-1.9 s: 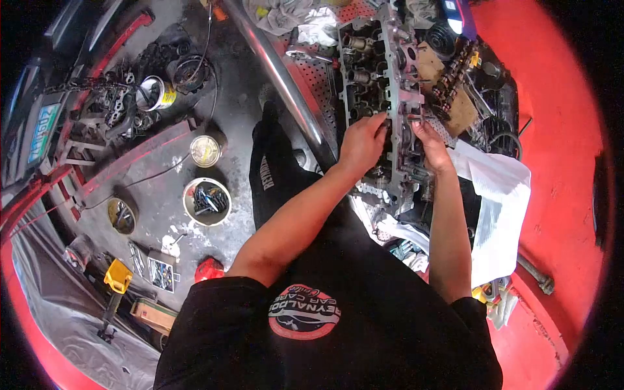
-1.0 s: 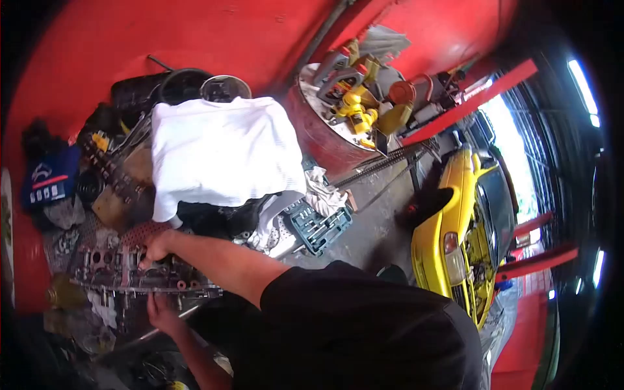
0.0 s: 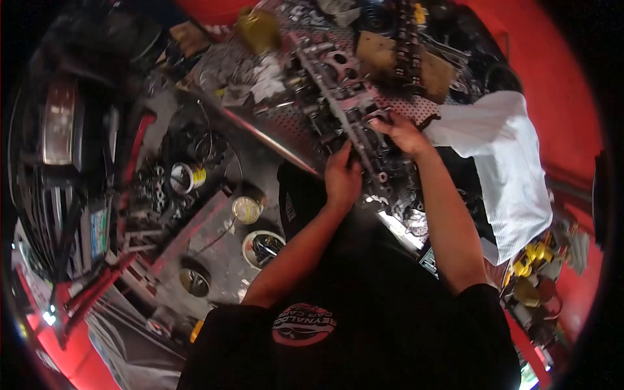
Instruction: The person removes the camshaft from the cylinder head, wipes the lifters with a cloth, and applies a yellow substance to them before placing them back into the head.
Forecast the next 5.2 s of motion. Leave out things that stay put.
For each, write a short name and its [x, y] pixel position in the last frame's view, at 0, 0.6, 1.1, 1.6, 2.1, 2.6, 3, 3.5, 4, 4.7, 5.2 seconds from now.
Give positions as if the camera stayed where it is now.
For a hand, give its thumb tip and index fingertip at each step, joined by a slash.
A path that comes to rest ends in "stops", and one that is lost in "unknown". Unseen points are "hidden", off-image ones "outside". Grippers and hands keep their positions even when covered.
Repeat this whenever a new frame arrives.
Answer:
aluminium engine cylinder head: [346, 112] [339, 119] [340, 120] [338, 119] [338, 119] [336, 118] [345, 115] [342, 107] [347, 107] [355, 100] [357, 95]
left hand: [355, 161]/[350, 139] [352, 164]/[339, 137] [352, 164]/[343, 138] [350, 167]/[335, 140] [351, 167]/[335, 138] [351, 168]/[336, 136] [339, 166]/[336, 137] [231, 109]/[233, 108] outside [337, 58]/[342, 33] [312, 52]/[322, 28]
right hand: [372, 121]/[379, 113] [372, 117]/[373, 116] [370, 118]/[373, 116] [371, 118]/[373, 115] [372, 116]/[372, 116] [370, 118]/[370, 116] [372, 120]/[371, 119] [394, 110]/[389, 108] [398, 119]/[397, 126] [394, 148]/[410, 166] [400, 152]/[409, 168]

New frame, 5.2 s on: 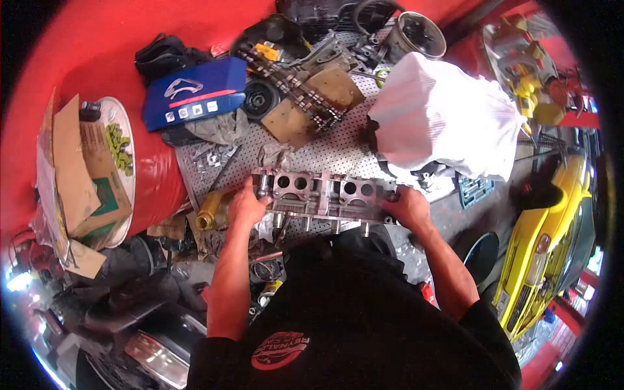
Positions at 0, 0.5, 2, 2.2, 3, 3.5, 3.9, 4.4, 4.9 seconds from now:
aluminium engine cylinder head: [324, 198] [325, 188] stops
small metal bucket lifter: hidden hidden hidden hidden hidden hidden [153, 213] [318, 304] [388, 328]
strip of yellow tape: hidden hidden hidden hidden hidden hidden [152, 213] [315, 306] hidden
left hand: [267, 201]/[247, 174] [252, 195]/[253, 192] [252, 199]/[247, 187] [254, 199]/[246, 185] [118, 179]/[117, 165] [124, 181]/[123, 170] [158, 213]/[142, 209] [321, 314]/[307, 305] [381, 334]/[380, 330]
right hand: [383, 204]/[397, 201] [384, 189]/[400, 186] [378, 199]/[394, 195] [378, 202]/[392, 196] [366, 234]/[374, 216] [361, 235]/[366, 219] [309, 238]/[310, 223] [326, 305]/[321, 301] [397, 324]/[390, 328]

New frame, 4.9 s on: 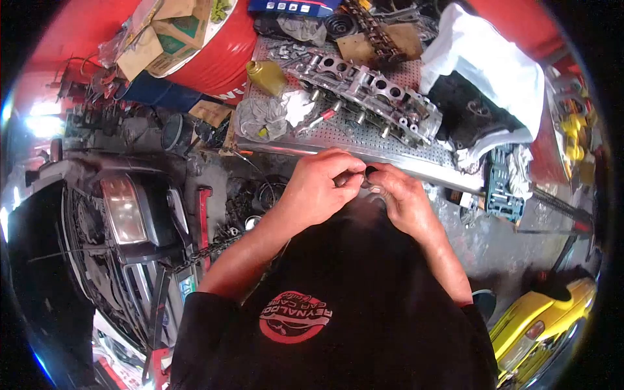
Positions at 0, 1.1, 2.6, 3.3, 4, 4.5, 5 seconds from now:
small metal bucket lifter: [369, 176] [326, 182] [311, 191] [308, 188] [307, 187] [308, 190] [312, 184]
strip of yellow tape: hidden [324, 177] hidden hidden [303, 185] [304, 182] [305, 179]
left hand: [356, 179]/[358, 167] [315, 180]/[318, 174] [300, 185]/[303, 182] [296, 185]/[300, 180] [296, 184]/[301, 170] [301, 187]/[299, 176] [301, 181]/[299, 169]
right hand: [381, 187]/[371, 178] [326, 195]/[328, 184] [321, 218]/[309, 194] [319, 213]/[306, 190] [319, 213]/[305, 190] [318, 214]/[304, 192] [315, 194]/[314, 186]

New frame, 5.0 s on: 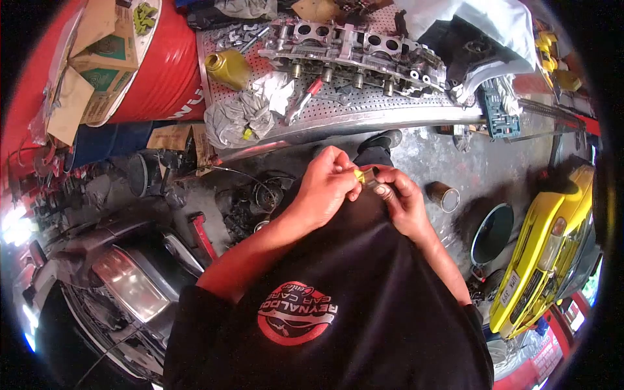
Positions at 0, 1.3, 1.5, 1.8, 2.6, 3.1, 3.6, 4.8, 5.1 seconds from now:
small metal bucket lifter: [371, 178] [385, 164] [384, 165] [394, 163] [406, 162] [388, 169] [391, 172] [381, 169] [379, 173]
strip of yellow tape: [360, 175] [374, 159] [377, 161] [376, 161] [368, 167] [362, 172] [378, 184] [367, 174] [364, 173]
left hand: [356, 179]/[349, 166] [378, 162]/[374, 163] [376, 161]/[374, 164] [369, 156]/[369, 160] [298, 140]/[306, 138] [378, 183]/[382, 156] [376, 177]/[382, 173] [370, 172]/[367, 166] [374, 170]/[366, 165]
right hand: [376, 188]/[373, 179] [391, 164]/[383, 165] [387, 165]/[381, 169] [404, 161]/[388, 161] [419, 160]/[405, 157] [398, 177]/[392, 173] [394, 181]/[386, 175] [393, 171]/[384, 171] [391, 172]/[379, 173]

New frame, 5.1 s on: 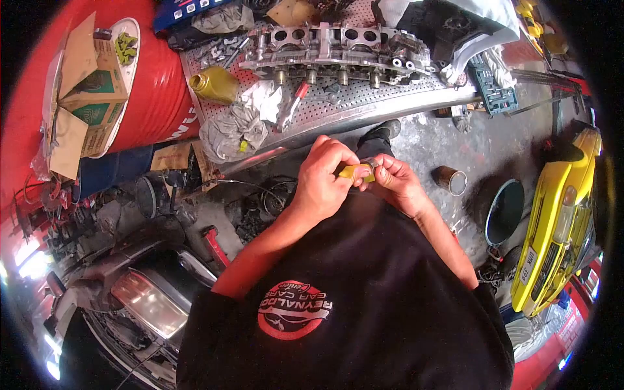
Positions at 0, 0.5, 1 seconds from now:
strip of yellow tape: [353, 173] [365, 167] [367, 166]

